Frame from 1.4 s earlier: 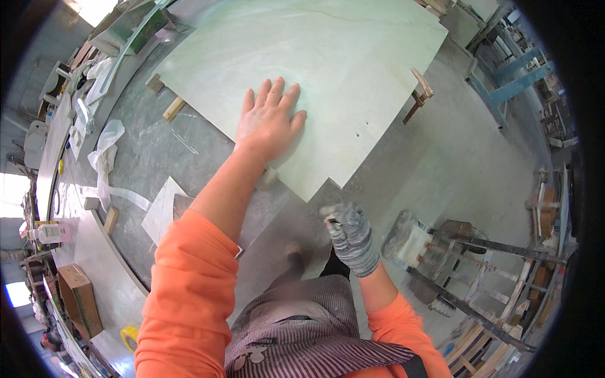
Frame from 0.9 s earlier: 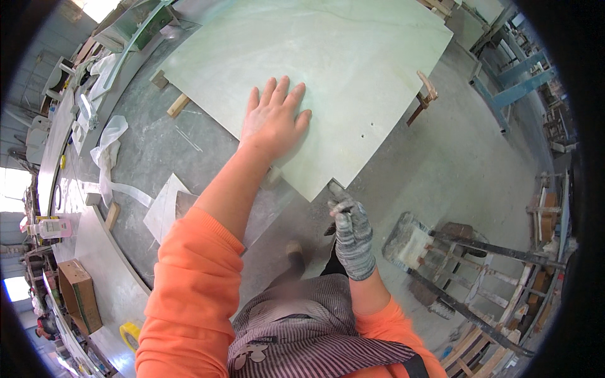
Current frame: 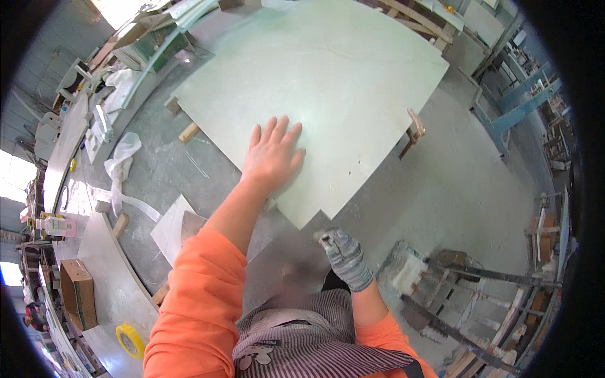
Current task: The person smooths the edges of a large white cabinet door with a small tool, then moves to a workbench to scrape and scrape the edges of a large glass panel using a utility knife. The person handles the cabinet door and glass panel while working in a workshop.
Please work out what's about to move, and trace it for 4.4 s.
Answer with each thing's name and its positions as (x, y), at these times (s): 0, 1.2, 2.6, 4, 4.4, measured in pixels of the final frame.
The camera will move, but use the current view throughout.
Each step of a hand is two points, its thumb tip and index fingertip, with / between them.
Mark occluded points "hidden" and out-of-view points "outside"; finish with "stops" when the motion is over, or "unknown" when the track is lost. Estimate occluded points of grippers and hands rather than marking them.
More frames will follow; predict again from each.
black utility knife: (326, 241) (468, 176) (425, 82) stops
left hand: (299, 151)/(295, 123) (295, 95)/(278, 80) (415, 71)/(400, 57) (417, 69)/(401, 56) unknown
right hand: (327, 243)/(327, 235) (471, 171)/(464, 170) (425, 78)/(418, 83) (429, 88)/(423, 87) (428, 81)/(420, 84)

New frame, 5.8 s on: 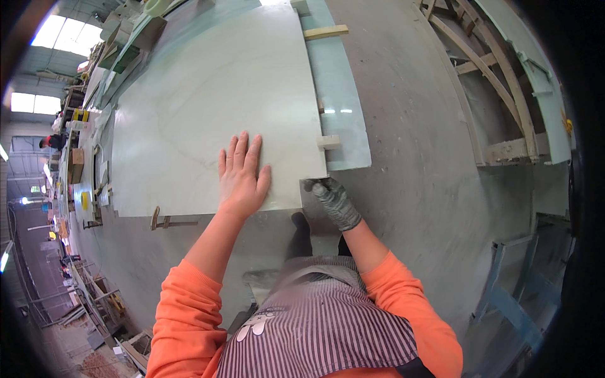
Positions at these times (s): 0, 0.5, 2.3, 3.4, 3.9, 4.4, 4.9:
black utility knife: (317, 183) (306, 193) (291, 205) (334, 189) (315, 191) hidden hidden
right hand: (310, 186)/(304, 181) (302, 191)/(296, 195) (294, 207)/(288, 208) (332, 205)/(325, 205) (313, 211)/(317, 195) (311, 209)/(313, 195) (309, 208)/(309, 195)

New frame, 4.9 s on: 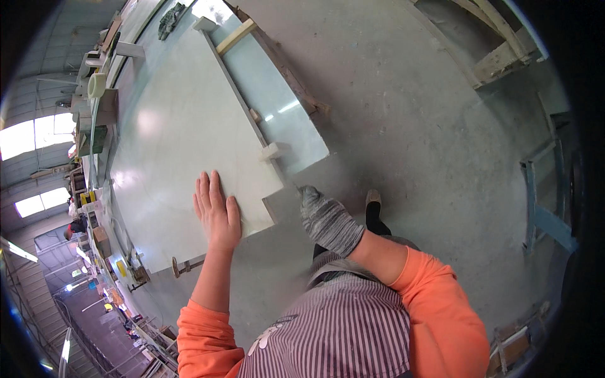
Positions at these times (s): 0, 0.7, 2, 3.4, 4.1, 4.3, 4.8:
black utility knife: hidden (315, 189) (209, 23) (230, 190) (224, 194) (229, 190) (219, 176)
right hand: (300, 212)/(296, 199) (321, 200)/(321, 194) (252, 43)/(239, 48) (268, 192)/(274, 196) (263, 195)/(270, 200) (260, 189)/(268, 194) (255, 177)/(261, 180)

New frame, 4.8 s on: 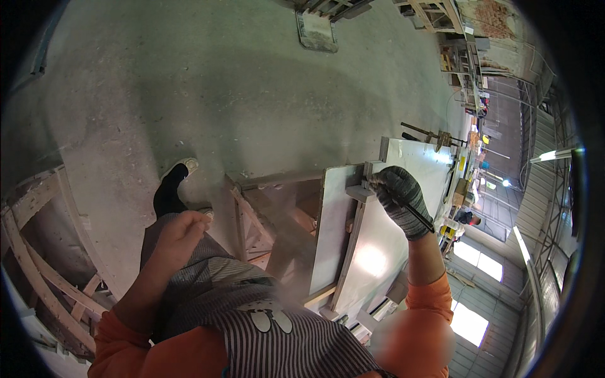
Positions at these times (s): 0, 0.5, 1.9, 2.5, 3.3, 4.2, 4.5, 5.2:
black utility knife: (404, 204) (409, 201) (379, 254) (377, 262) (370, 270) (357, 293) (356, 298) (360, 300)
left hand: (201, 224)/(208, 221) (198, 223)/(204, 219) (202, 237)/(207, 234) (199, 244)/(203, 241) (201, 250)/(206, 246) (211, 258)/(214, 253) (207, 264)/(211, 259) (207, 266)/(212, 262)
right hand: (377, 185)/(374, 180) (380, 191)/(377, 186) (366, 229)/(367, 222) (364, 236)/(365, 232) (361, 243)/(361, 240) (350, 272)/(349, 265) (352, 274)/(348, 270) (349, 275)/(351, 271)

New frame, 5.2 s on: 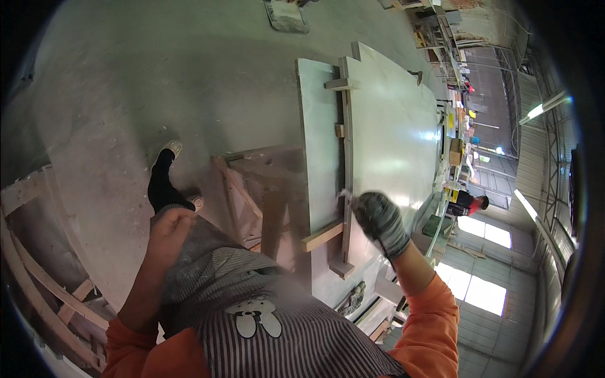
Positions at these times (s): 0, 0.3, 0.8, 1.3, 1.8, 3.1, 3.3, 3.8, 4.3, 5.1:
black utility knife: (377, 238) (374, 184) (367, 178) (372, 244) (372, 260) (377, 256) (339, 250) (278, 197) (189, 141) (182, 70)
left hand: (186, 218)/(192, 215) (178, 221)/(185, 218) (182, 218)/(188, 216) (180, 221)/(186, 218) (181, 222)/(188, 219) (188, 219)/(196, 216) (235, 235)/(241, 237) (259, 225)/(252, 226) (169, 139)/(159, 141) (179, 63)/(168, 74)
right hand: (356, 210)/(357, 201) (358, 156)/(356, 148) (355, 166)/(349, 154) (358, 222)/(355, 218) (356, 236)/(355, 231) (353, 238)/(354, 234) (329, 231)/(329, 219) (310, 202)/(295, 191) (273, 142)/(260, 135) (316, 207)/(315, 201)

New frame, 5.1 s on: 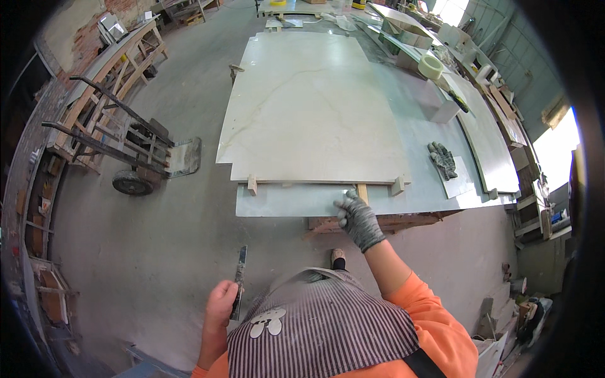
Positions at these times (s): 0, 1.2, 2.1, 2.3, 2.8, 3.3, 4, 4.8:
black utility knife: (239, 282) (237, 293) (353, 248) (380, 235) (439, 200) (422, 177) (422, 168) (425, 171)
left hand: (235, 284)/(240, 289) (233, 294)/(239, 299) (328, 252)/(328, 258) (365, 244)/(362, 253) (421, 215)/(424, 222) (403, 239)/(409, 239) (398, 241)/(403, 240) (398, 243)/(404, 242)
right hand: (344, 198)/(340, 196) (306, 216)/(307, 220) (368, 254)/(374, 231) (375, 251)/(376, 228) (428, 203)/(422, 193) (410, 184)/(408, 182) (408, 178)/(408, 176) (409, 178)/(409, 176)

